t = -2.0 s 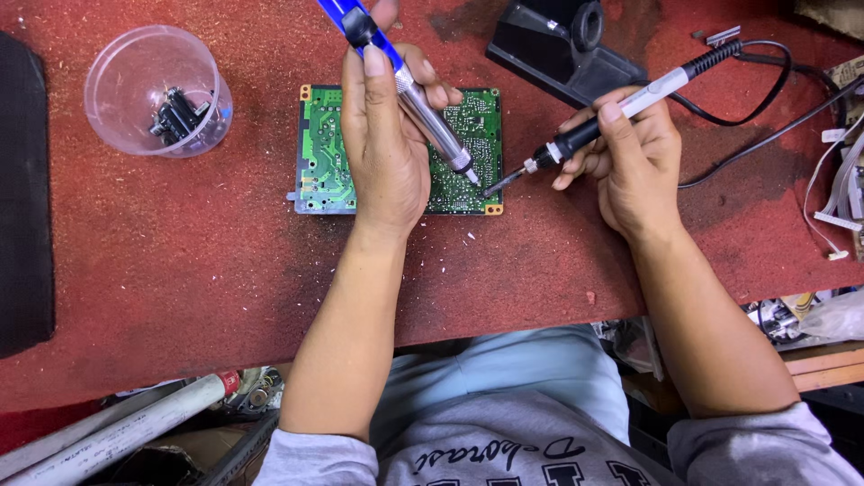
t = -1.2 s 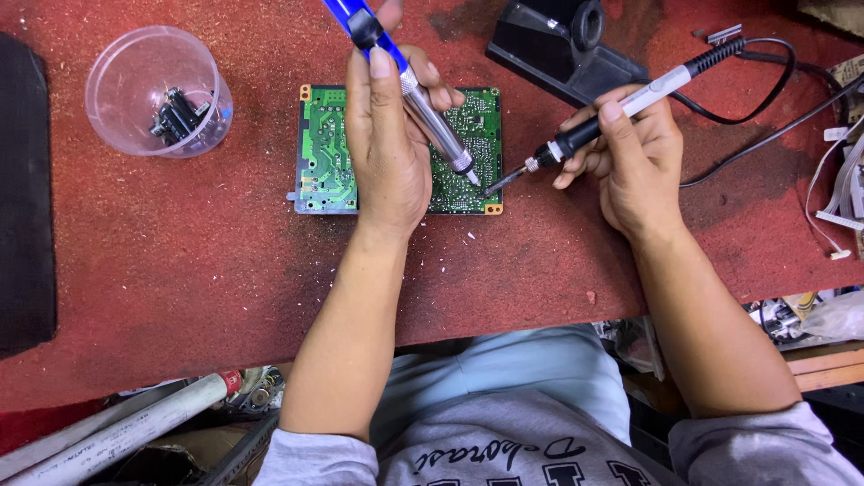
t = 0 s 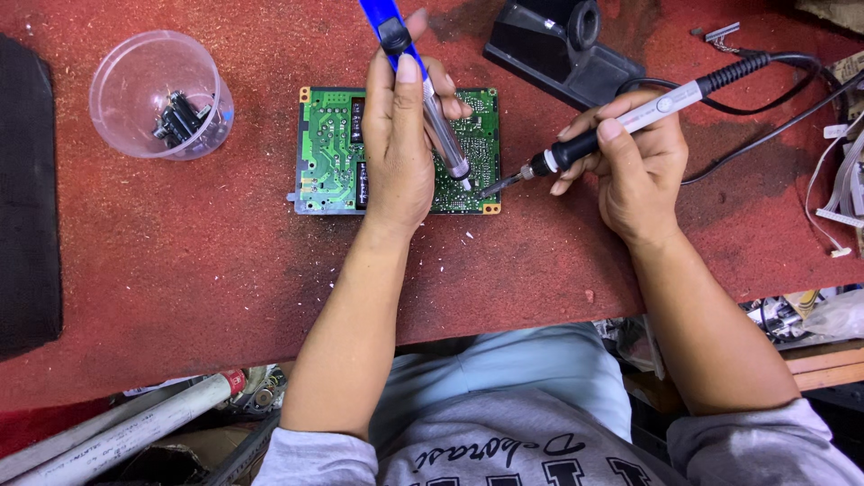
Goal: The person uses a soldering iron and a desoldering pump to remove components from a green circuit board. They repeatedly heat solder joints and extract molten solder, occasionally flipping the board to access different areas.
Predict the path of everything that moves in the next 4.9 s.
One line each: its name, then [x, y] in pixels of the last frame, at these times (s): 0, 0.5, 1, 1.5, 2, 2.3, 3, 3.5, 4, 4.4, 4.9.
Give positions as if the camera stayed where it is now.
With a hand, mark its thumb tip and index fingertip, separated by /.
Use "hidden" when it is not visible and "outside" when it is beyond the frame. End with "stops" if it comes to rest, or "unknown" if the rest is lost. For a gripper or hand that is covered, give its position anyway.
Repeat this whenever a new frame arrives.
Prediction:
blue and silver desoldering pump: [424, 85] [426, 87] [428, 86] [412, 82] [345, 72] [346, 73] [342, 77] [342, 80] [302, 67] [313, 67] [319, 71]
corded soldering iron: [612, 130] [612, 130] [613, 130] [614, 130] [533, 177] [516, 181] [508, 183] [507, 178] [510, 215] [599, 126] [605, 116]
left hand: [405, 66]/[420, 21] [407, 67]/[422, 22] [410, 69]/[423, 25] [389, 66]/[406, 21] [305, 64]/[332, 12] [303, 62]/[335, 9] [299, 66]/[324, 11] [301, 67]/[318, 17] [258, 58]/[284, 10] [272, 55]/[303, 9] [285, 58]/[320, 17]
right hand: [607, 123]/[612, 113] [610, 121]/[613, 111] [608, 123]/[613, 111] [608, 125]/[612, 114] [486, 176]/[495, 173] [469, 175]/[477, 176] [473, 165]/[475, 170] [472, 164]/[475, 171] [473, 222]/[473, 220] [582, 106]/[584, 117] [605, 95]/[609, 99]

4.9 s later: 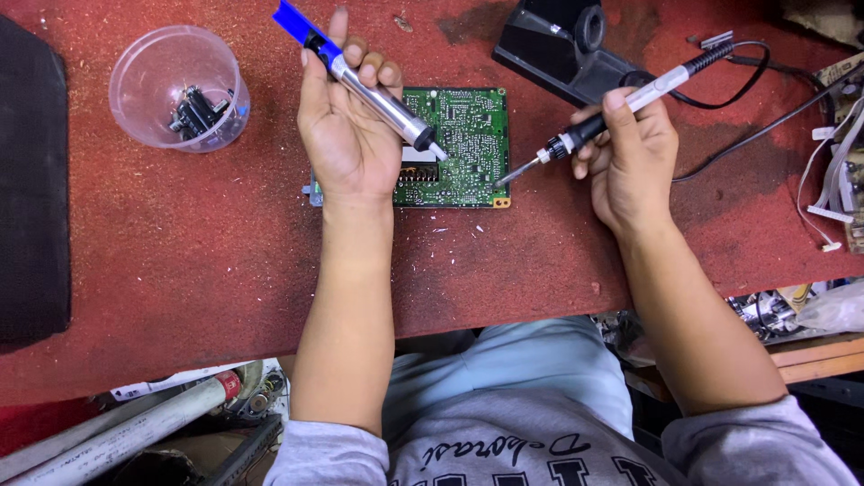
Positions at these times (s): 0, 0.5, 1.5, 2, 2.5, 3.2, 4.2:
blue and silver desoldering pump: [339, 68] [327, 88] [419, 213] [386, 173] [363, 81] [367, 84] [431, 140]
corded soldering iron: [612, 115] [616, 112] [622, 113] [628, 114] [615, 118] [613, 121] [668, 107]
green circuit board: [410, 147] [410, 147] [410, 147] [410, 147] [410, 147] [410, 147] [416, 112]
left hand: [307, 54]/[341, 16] [298, 66]/[320, 40] [427, 248]/[421, 205] [395, 202]/[390, 139] [319, 65]/[372, 46] [327, 66]/[380, 49] [444, 149]/[434, 110]
right hand: [612, 95]/[615, 99] [612, 99]/[610, 102] [618, 100]/[617, 105] [624, 101]/[620, 106] [609, 105]/[609, 107] [610, 104]/[611, 107] [690, 88]/[668, 92]

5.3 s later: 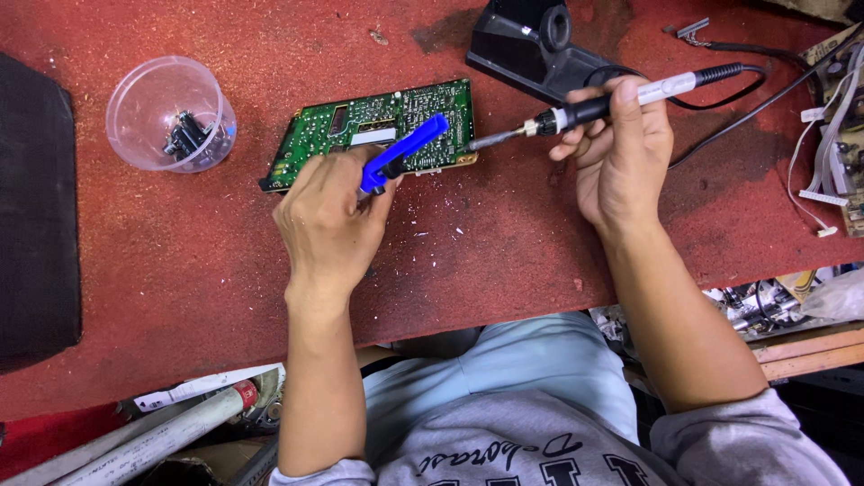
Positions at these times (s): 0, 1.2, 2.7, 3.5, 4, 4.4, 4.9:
blue and silver desoldering pump: [371, 178] [374, 170] [344, 112] [350, 116] [353, 116] [357, 118] [360, 120]
corded soldering iron: [616, 103] [575, 125] stops
left hand: [389, 169]/[375, 155] [426, 178]/[371, 190] [276, 73]/[366, 110] [285, 78]/[370, 115] [288, 79]/[374, 116] [294, 79]/[378, 116] [297, 78]/[381, 116]
right hand: [626, 85]/[611, 89] [570, 110]/[575, 105] [578, 111]/[581, 107] stops

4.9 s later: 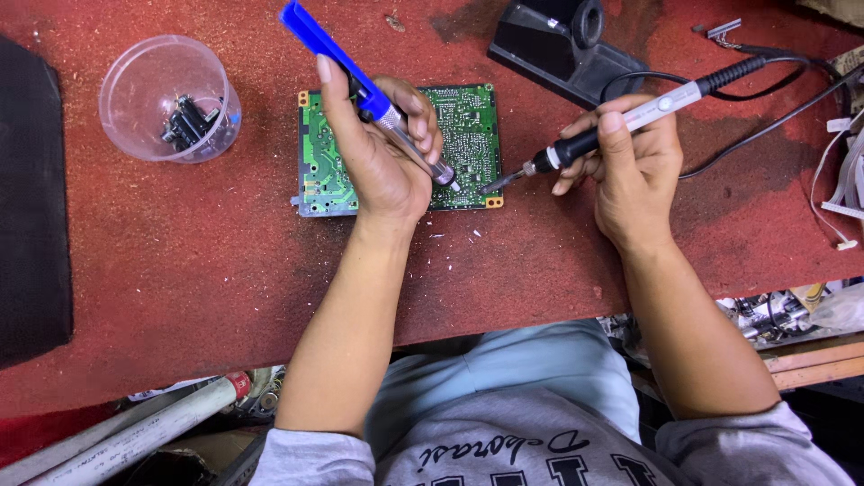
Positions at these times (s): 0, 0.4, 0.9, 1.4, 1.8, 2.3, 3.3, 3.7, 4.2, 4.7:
blue and silver desoldering pump: [386, 116] [388, 117] [394, 117] [401, 119] [403, 120] [404, 120] [409, 118] [414, 111] [423, 91] [416, 121]
left hand: [320, 68]/[409, 112] [323, 70]/[413, 114] [332, 71]/[420, 116] [341, 73]/[428, 117] [344, 73]/[430, 117] [346, 75]/[432, 119] [358, 79]/[437, 116] [367, 83]/[445, 94] [414, 83]/[428, 46] [417, 116]/[425, 87]

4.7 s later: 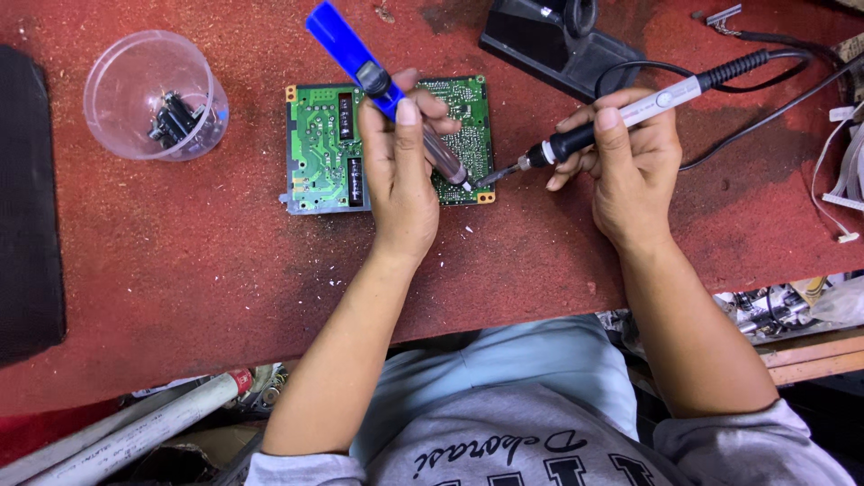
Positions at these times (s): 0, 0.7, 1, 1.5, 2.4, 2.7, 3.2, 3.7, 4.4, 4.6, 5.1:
blue and silver desoldering pump: [402, 116] [436, 119] [376, 114] [376, 114] [333, 163] [357, 165] [352, 153] [350, 151] [325, 153] [327, 153] [339, 131]
corded soldering iron: [609, 124] [633, 118] [605, 127] stops
left hand: [401, 111]/[411, 81] [451, 127]/[461, 102] [357, 108]/[374, 70] [355, 108]/[373, 71] [192, 193]/[339, 186] [265, 116]/[352, 172] [299, 115]/[309, 45] [291, 118]/[329, 49] [290, 119]/[299, 70] [292, 118]/[303, 73] [274, 115]/[322, 103]
right hand: [605, 112]/[607, 106] [633, 99]/[632, 100] [601, 117]/[605, 110] [608, 112]/[610, 106] stops

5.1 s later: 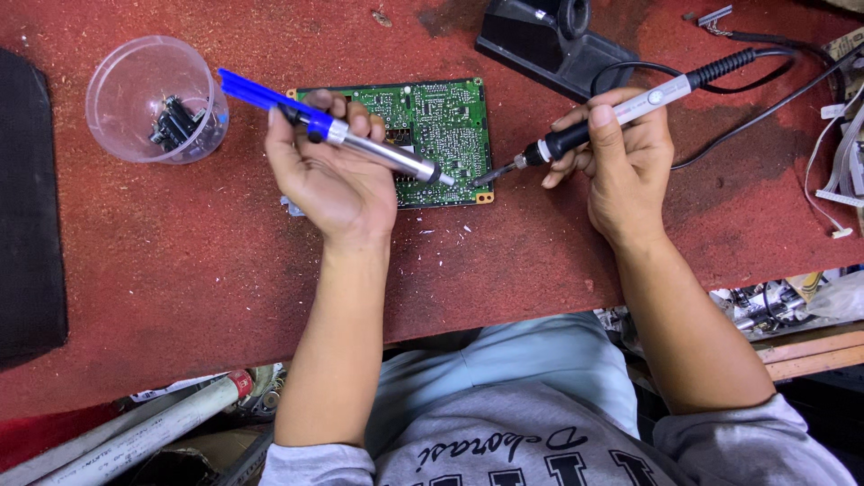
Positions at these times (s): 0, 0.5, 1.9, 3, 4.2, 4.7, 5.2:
blue and silver desoldering pump: [337, 132] [370, 131] [407, 139] [361, 126] [364, 160] stops
corded soldering iron: [603, 123] [603, 123] [620, 118] [606, 124] stops
left hand: [273, 118]/[321, 106] [314, 112]/[359, 105] [364, 122]/[412, 113] [289, 113]/[357, 81] [296, 113]/[335, 49] [310, 114]/[328, 47] [302, 115]/[334, 48]
right hand: [599, 111]/[602, 105] [600, 109]/[601, 106] [619, 102]/[619, 98] [603, 110]/[603, 106] stops

